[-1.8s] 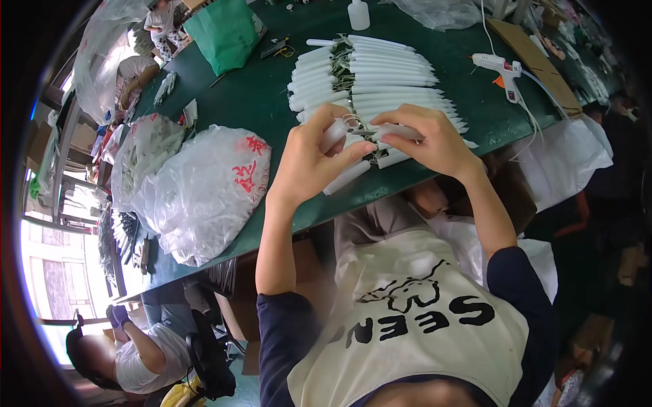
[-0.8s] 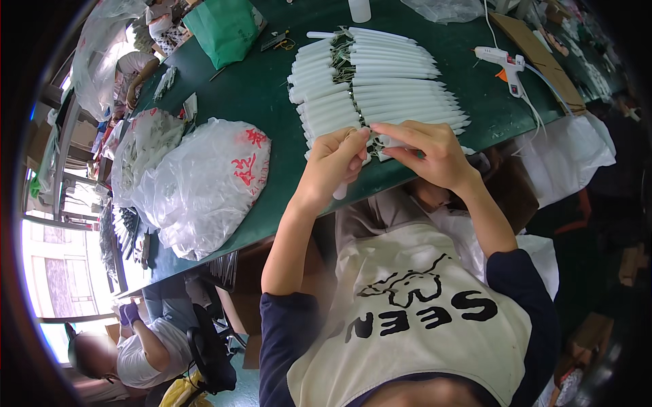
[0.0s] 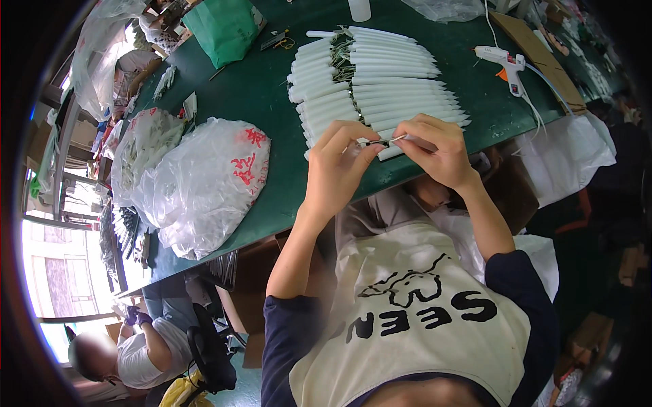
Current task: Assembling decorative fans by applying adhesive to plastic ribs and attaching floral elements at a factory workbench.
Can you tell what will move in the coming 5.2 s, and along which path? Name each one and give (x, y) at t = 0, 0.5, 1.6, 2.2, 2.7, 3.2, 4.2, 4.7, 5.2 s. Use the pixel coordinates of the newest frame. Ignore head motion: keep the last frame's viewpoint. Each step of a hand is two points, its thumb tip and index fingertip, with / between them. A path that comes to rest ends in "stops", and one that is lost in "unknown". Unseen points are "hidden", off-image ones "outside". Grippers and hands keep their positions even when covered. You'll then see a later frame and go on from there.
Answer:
white tapered plastic candle: (416, 141) (398, 142) (399, 142) (418, 143) (407, 147) (406, 142) (410, 154) (404, 142) (424, 133)
short white candle base tube: (348, 153) (339, 153) (347, 156) (351, 154) (349, 150) (348, 161) (370, 170) (358, 162) (355, 154)
left hand: (380, 146)/(371, 134) (365, 139)/(361, 132) (375, 145)/(369, 139) (379, 138)/(375, 132) (373, 139)/(359, 133) (371, 151)/(366, 138) (376, 179)/(386, 154) (373, 168)/(370, 135) (362, 158)/(369, 137)
right hand: (402, 140)/(398, 132) (396, 149)/(381, 121) (397, 150)/(383, 124) (395, 147)/(380, 126) (386, 153)/(384, 132) (394, 147)/(391, 131) (394, 162)/(396, 147) (388, 151)/(388, 134) (397, 144)/(384, 139)

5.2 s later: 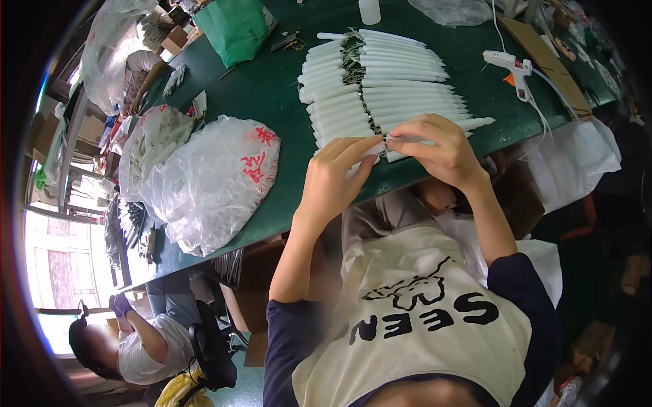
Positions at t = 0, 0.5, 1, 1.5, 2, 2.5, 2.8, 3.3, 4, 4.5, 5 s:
white tapered plastic candle: (433, 135) (437, 136) (438, 138) (436, 145) (433, 147) (428, 148) stops
left hand: (372, 159)/(379, 138) (374, 158)/(382, 142) (372, 158)/(375, 141) (371, 169)/(382, 150) (369, 168)/(374, 150) (364, 164)/(367, 137) (366, 173)/(360, 134) (365, 168)/(356, 132) (370, 170)/(356, 130) (373, 177)/(358, 133) (374, 184)/(361, 138)
right hand: (406, 146)/(393, 141) (403, 145)/(398, 137) (405, 152)/(398, 145) (412, 158)/(397, 151) (408, 160)/(395, 151) (416, 148)/(400, 140) (416, 165)/(407, 123) (416, 156)/(404, 114) (412, 149)/(406, 96) (400, 26)/(406, 8) (377, 18)/outside

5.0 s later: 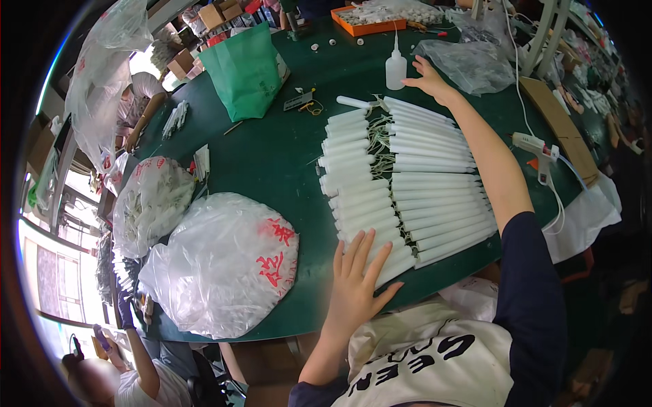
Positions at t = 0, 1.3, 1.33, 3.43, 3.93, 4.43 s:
translucent squeeze glue bottle: (395, 71) (486, 166) (491, 176) (508, 240) (507, 242) (507, 237)
left hand: (394, 281)/(387, 240) (386, 268)/(381, 236) (386, 268)/(381, 237) unknown
right hand: (399, 80)/(416, 55) (475, 161)/(467, 132) (482, 171)/(473, 140) (511, 253)/(500, 220) (508, 253)/(498, 222) (508, 248)/(499, 216)

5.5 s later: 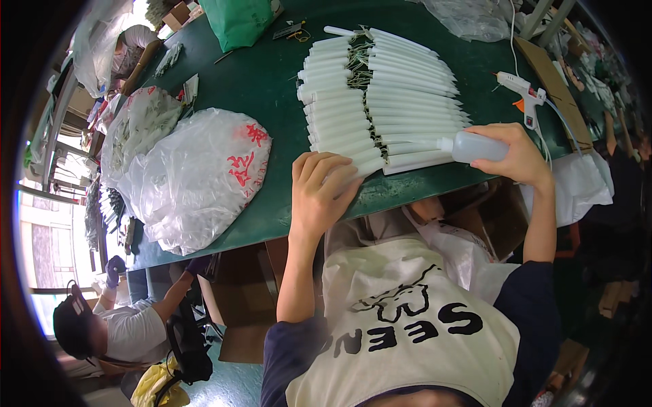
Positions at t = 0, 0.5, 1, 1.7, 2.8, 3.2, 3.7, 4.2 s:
translucent squeeze glue bottle: (476, 148) (472, 140) (472, 134) (468, 133) (461, 123) (458, 122) (456, 114) (456, 109)
right hand: (479, 165)/(469, 132) (473, 157)/(466, 125) (472, 150)/(466, 117) (469, 150)/(463, 118) (461, 138)/(457, 107) (458, 136)/(453, 107) (455, 128)/(452, 100) (455, 122)/(454, 94)

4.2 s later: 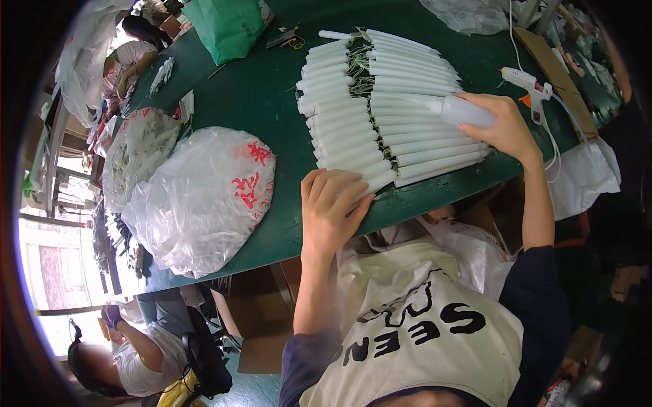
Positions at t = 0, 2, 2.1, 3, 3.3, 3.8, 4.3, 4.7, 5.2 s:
translucent squeeze glue bottle: (465, 113) (460, 100) (462, 99) (447, 31) (441, 31) (449, 31) stops
white tapered plastic candle: (441, 172) (441, 172) (441, 172) (441, 172) (441, 172) (441, 172) (440, 166) (448, 161) (472, 172)
short white candle base tube: (371, 186) (371, 186) (371, 186) (371, 186) (371, 186) (371, 186) (371, 186) (382, 182) (386, 203)
right hand: (463, 124)/(460, 95) (461, 113)/(455, 86) (462, 113)/(455, 86) (435, 30)/(447, 20) (430, 30)/(444, 22) (421, 63)/(427, 45) (414, 180)/(411, 162) (424, 171)/(422, 157) (427, 194)/(419, 173)

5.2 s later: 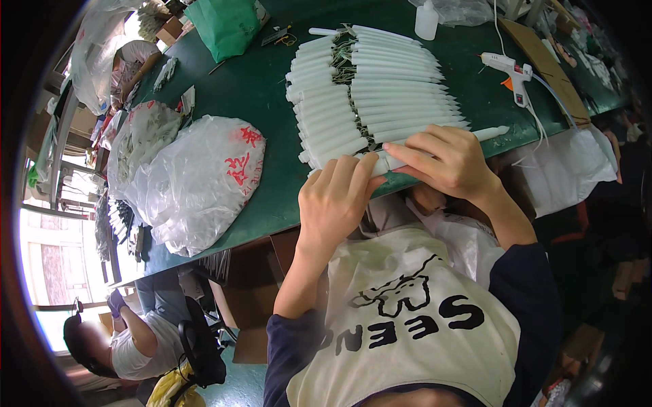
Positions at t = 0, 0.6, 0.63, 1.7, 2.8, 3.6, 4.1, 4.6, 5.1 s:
white tapered plastic candle: (446, 146) (453, 143) (452, 142) (447, 168) (428, 157) (258, 97) (242, 88) (234, 84) (241, 88)
short white candle base tube: (357, 170) (364, 182) (364, 182) (369, 187) (349, 181) (258, 143) (250, 113) (245, 110) (251, 113)
left hand: (383, 173)/(370, 153) (385, 180)/(378, 161) (384, 180)/(378, 161) (393, 188)/(380, 172) (371, 180)/(362, 164) (263, 137)/(251, 126) (257, 108)/(251, 100) (265, 103)/(256, 90) (357, 158)/(350, 144)
right hand: (402, 167)/(390, 145) (413, 166)/(395, 157) (413, 166)/(395, 157) (408, 185)/(401, 169) (387, 177)/(379, 159) (405, 150)/(396, 136) (406, 156)/(406, 148) (408, 151)/(408, 144) (388, 145)/(384, 132)

